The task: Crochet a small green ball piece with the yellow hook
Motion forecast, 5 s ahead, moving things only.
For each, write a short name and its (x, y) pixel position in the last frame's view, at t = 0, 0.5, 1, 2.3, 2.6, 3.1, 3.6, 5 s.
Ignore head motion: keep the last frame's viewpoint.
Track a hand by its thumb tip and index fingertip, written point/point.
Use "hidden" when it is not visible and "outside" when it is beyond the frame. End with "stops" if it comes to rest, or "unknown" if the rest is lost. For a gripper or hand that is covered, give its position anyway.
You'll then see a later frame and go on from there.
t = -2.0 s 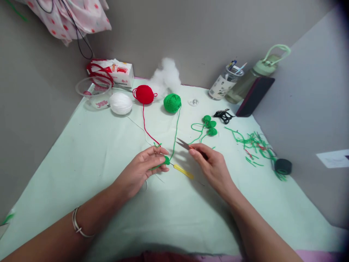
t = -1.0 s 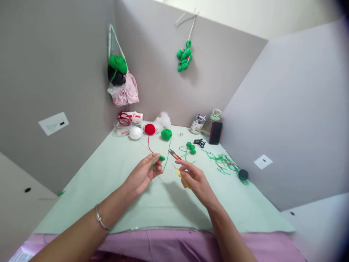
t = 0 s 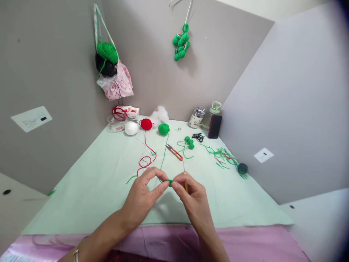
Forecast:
yellow crochet hook: (186, 183) (183, 183) (176, 182) (202, 194) (201, 194) (200, 193) (198, 193) (188, 215)
left hand: (169, 180)/(167, 184) (168, 180)/(164, 177) (169, 180)/(166, 179) (169, 182)/(167, 184) (168, 181)/(167, 184) (164, 185)/(168, 187) (168, 184)/(164, 183) (169, 185)/(166, 183)
right hand: (170, 181)/(171, 188) (167, 181)/(168, 184) (168, 179)/(167, 184) (185, 185)/(176, 184) (184, 184)/(175, 184) (183, 185)/(174, 187) (181, 184)/(173, 184) (173, 194)/(166, 189)

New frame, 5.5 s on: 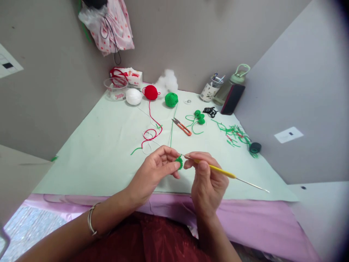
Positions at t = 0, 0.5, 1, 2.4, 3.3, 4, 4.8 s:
yellow crochet hook: (218, 170) (218, 172) (227, 173) (217, 165) (216, 170) (216, 167) (217, 166)
left hand: (183, 161)/(179, 158) (180, 158)/(178, 157) (179, 157)/(177, 157) (178, 159)/(176, 159) (178, 159)/(176, 160) (182, 161)/(178, 159) (176, 157)/(175, 155)
right hand: (200, 159)/(189, 157) (198, 159)/(189, 159) (206, 161)/(193, 161) (207, 156)/(193, 161) (196, 160)/(185, 163) (201, 158)/(190, 159) (203, 156)/(191, 158)

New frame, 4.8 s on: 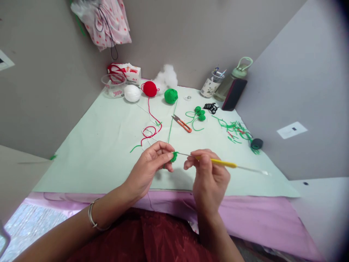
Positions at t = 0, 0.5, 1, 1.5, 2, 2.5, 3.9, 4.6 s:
yellow crochet hook: (218, 162) (217, 157) (207, 160) (216, 154) (297, 129) (251, 119) (209, 124) (207, 128)
small green crochet piece: (174, 156) (175, 157) (178, 160) (188, 149) (258, 121) (230, 110) (193, 128) (190, 131)
red-handled scissors: (117, 73) (117, 73) (117, 73) (117, 73) (117, 73) (117, 73) (121, 70) (149, 70)
left hand: (176, 153)/(174, 152) (177, 154)/(177, 154) (182, 156)/(178, 154) (198, 143)/(186, 142) (171, 119)/(167, 125) (151, 114)/(153, 115) (130, 57)/(127, 55) (147, 56)/(146, 60)
right hand: (203, 152)/(191, 155) (206, 150)/(193, 154) (192, 153)/(186, 151) (188, 147)/(187, 147) (267, 112)/(264, 116) (232, 107)/(232, 107) (193, 123)/(193, 128) (190, 127)/(190, 130)

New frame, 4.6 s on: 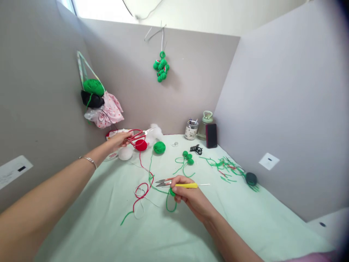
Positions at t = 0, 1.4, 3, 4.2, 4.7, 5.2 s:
yellow crochet hook: (186, 186) (193, 184) (198, 186) hidden (192, 187) (191, 188)
small green crochet piece: (172, 192) (175, 183) (179, 184) hidden (174, 191) (174, 192)
red-handled scissors: (137, 135) (165, 167) outside (127, 129) (123, 131) (120, 134)
left hand: (134, 130)/(135, 130) (172, 188)/(173, 182) outside (121, 120)/(124, 122) unknown
right hand: (170, 189)/(173, 189) (175, 177)/(177, 183) (182, 174)/(180, 180) unknown

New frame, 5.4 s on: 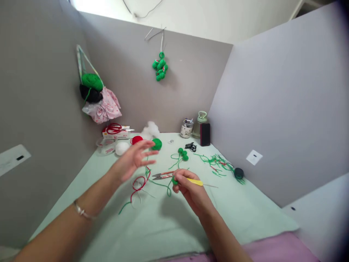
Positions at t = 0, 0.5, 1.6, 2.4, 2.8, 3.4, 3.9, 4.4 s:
yellow crochet hook: (194, 181) (206, 240) (196, 217) (199, 212) (198, 214) (199, 202) (209, 217) (208, 232)
small green crochet piece: (175, 181) (179, 238) (175, 204) (173, 206) (173, 206) (172, 207) (171, 209) (170, 208)
left hand: (145, 141)/(150, 142) (142, 174)/(156, 212) (175, 201)/(173, 186) (175, 203)/(172, 186) (174, 203)/(170, 185) (174, 204)/(171, 186) (171, 204)/(169, 186) (171, 204)/(168, 186)
right hand: (176, 175)/(175, 181) (184, 235)/(180, 240) (175, 205)/(179, 206) (181, 206)/(181, 205) (182, 206)/(178, 204) (185, 199)/(180, 202) (189, 210)/(179, 213) (184, 218)/(175, 216)

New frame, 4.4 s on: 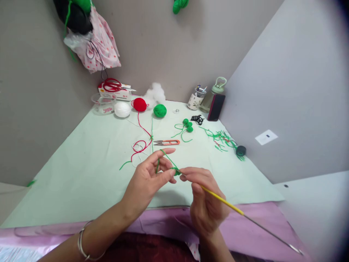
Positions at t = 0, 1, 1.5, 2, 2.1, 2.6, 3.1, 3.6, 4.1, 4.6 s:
yellow crochet hook: (220, 199) (219, 188) (213, 183) (208, 178) (213, 178) (209, 170) (222, 180) (220, 194) (212, 201) (217, 178)
left hand: (178, 168)/(175, 151) (178, 166)/(177, 153) (183, 172)/(180, 153) (182, 170)/(182, 155) (182, 171)/(181, 154) (179, 167)/(181, 158) (176, 163)/(177, 154) (177, 169)/(176, 155) (176, 170)/(173, 153) (176, 166)/(176, 155)
right hand: (191, 182)/(183, 179) (194, 175)/(187, 173) (185, 173)/(178, 170) (190, 168)/(183, 168) (189, 169)/(183, 168) (195, 165)/(189, 167) (197, 172)/(188, 173) (192, 179)/(183, 178) (187, 182)/(180, 177) (194, 170)/(185, 170)

